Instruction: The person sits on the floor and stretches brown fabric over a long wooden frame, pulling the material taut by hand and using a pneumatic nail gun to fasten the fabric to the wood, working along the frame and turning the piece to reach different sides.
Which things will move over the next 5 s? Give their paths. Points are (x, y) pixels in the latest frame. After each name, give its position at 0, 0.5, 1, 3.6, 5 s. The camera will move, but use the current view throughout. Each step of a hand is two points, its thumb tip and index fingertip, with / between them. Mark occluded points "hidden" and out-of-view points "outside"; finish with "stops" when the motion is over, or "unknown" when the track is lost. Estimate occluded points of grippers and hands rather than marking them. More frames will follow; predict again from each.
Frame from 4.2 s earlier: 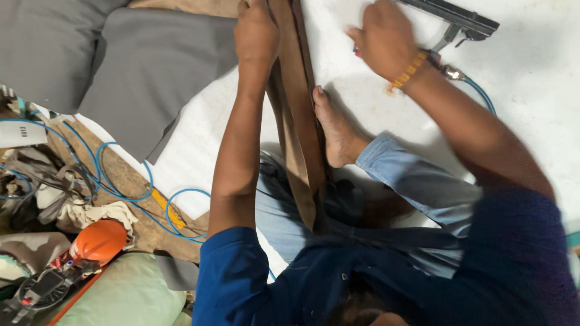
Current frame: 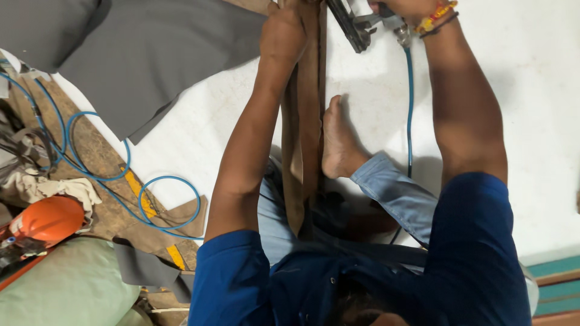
pneumatic nail gun: hidden hidden hidden (423, 57) (329, 31)
long wooden frame wrapped in brown fabric: (306, 104) (304, 104) (307, 100) (302, 108) (293, 100)
left hand: (292, 18)/(293, 2) (298, 16)/(297, 1) (301, 15)/outside (289, 23)/(288, 0) (279, 33)/outside

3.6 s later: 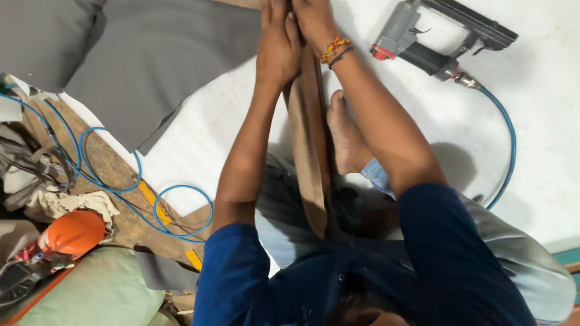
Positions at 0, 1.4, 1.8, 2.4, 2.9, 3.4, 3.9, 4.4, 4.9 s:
pneumatic nail gun: (435, 38) (330, 20) (357, 11) (404, 46) stops
long wooden frame wrapped in brown fabric: (308, 104) (297, 97) (303, 94) (305, 85) (298, 99) (300, 100) (307, 106) (300, 118) (305, 120)
left hand: (287, 16)/outside (278, 28)/outside (287, 22)/outside (260, 28)/(276, 3) (262, 36)/(263, 8) (245, 26)/outside (282, 23)/(309, 18) (266, 27)/(292, 21) (285, 48)/(279, 23)
right hand: outside (327, 10)/(340, 21) (368, 35)/(377, 7) (292, 4)/(299, 38) (277, 17)/(276, 36) (279, 11)/(279, 36) (297, 23)/(296, 28) (284, 30)/(286, 39) (292, 33)/(294, 33)

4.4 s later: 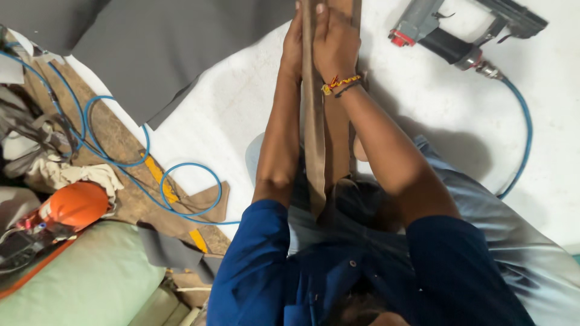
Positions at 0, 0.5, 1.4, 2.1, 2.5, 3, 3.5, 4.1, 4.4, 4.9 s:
pneumatic nail gun: (458, 27) (458, 27) (379, 25) (407, 19) (452, 26) (452, 26) (452, 26) (452, 26) (452, 26) (443, 43)
long wooden frame wrapped in brown fabric: (324, 100) (329, 102) (327, 90) (330, 95) (337, 90) (325, 87) (323, 99) (325, 108) (330, 96) (324, 104)
left hand: outside (317, 21)/outside (311, 27)/outside (327, 36)/outside outside (296, 18)/(327, 8) (292, 34)/(297, 3) (315, 49)/(305, 16) (313, 63)/(303, 28) (309, 67)/(286, 32)
right hand: outside/(319, 10) (327, 4)/(327, 5) (383, 23)/(391, 24) (403, 33)/(413, 17) (380, 28)/(382, 22) (322, 27)/(320, 37) (327, 31)/(327, 41) (322, 34)/(321, 45) (354, 34)/(367, 33) (423, 56)/(431, 40)

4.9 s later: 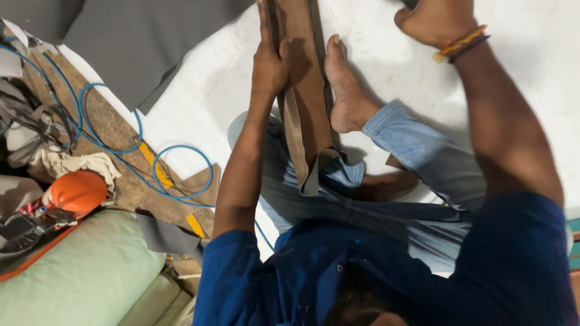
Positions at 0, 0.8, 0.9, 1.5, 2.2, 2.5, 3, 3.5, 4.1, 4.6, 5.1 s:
pneumatic nail gun: (410, 4) (326, 9) (321, 5) outside (427, 24) stops
long wooden frame wrapped in brown fabric: (304, 77) (307, 76) (307, 73) (311, 61) (319, 55) (307, 64) (307, 54) (307, 63) (302, 63) (303, 46) (300, 59)
left hand: (286, 41)/(260, 5) (295, 47)/outside (297, 46)/outside (287, 55)/(296, 35) (301, 23)/outside (288, 40)/(298, 12) (299, 61)/(295, 29) (296, 56)/(295, 24) (292, 6)/outside outside (292, 25)/outside
right hand: (396, 22)/(402, 5) (344, 34)/(347, 17) (343, 28)/(344, 10) (424, 26)/(425, 11) (332, 64)/(333, 41) (314, 70)/(321, 42) (312, 61)/(315, 41) (310, 20)/(312, 23) (314, 25)/(314, 33) (306, 24)/(309, 34) (303, 36)/(303, 42)

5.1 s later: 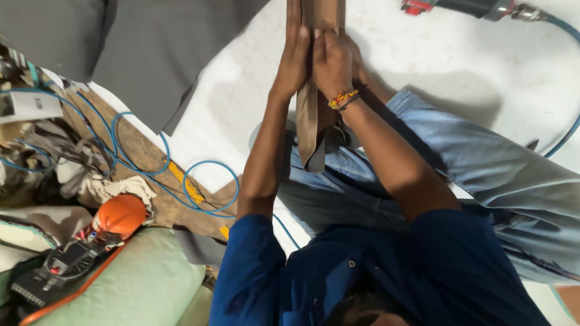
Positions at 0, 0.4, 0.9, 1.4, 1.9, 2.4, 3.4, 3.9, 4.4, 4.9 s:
pneumatic nail gun: (467, 7) (458, 3) outside (357, 11) (357, 31) (362, 28) outside stops
long wooden frame wrapped in brown fabric: (315, 59) (323, 77) (325, 65) (322, 69) (323, 69) (327, 68) (340, 32) (327, 46) (319, 40) (321, 31)
left hand: (304, 26)/outside (309, 38)/(297, 8) (314, 37)/(298, 3) (314, 37)/outside (317, 43)/(296, 1) (321, 42)/(299, 1) (318, 7)/outside (299, 18)/outside (303, 49)/(300, 12) outside
right hand: (316, 35)/(316, 41) (341, 48)/(334, 49) (354, 47)/(351, 30) (380, 33)/(380, 12) (382, 47)/(377, 28) (384, 41)/(385, 22) (360, 25)/(347, 27) (330, 25)/(332, 28) (317, 33)/(319, 42) (320, 41)/(323, 37)

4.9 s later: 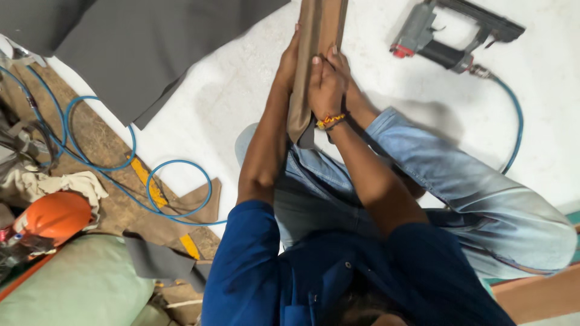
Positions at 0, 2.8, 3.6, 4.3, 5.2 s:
long wooden frame wrapped in brown fabric: (315, 50) (344, 79) (331, 65) (330, 72) (323, 82)
right hand: (315, 58)/(317, 55) (358, 65)/(352, 66) (339, 54)/(345, 35) (341, 60)/(340, 43) unknown

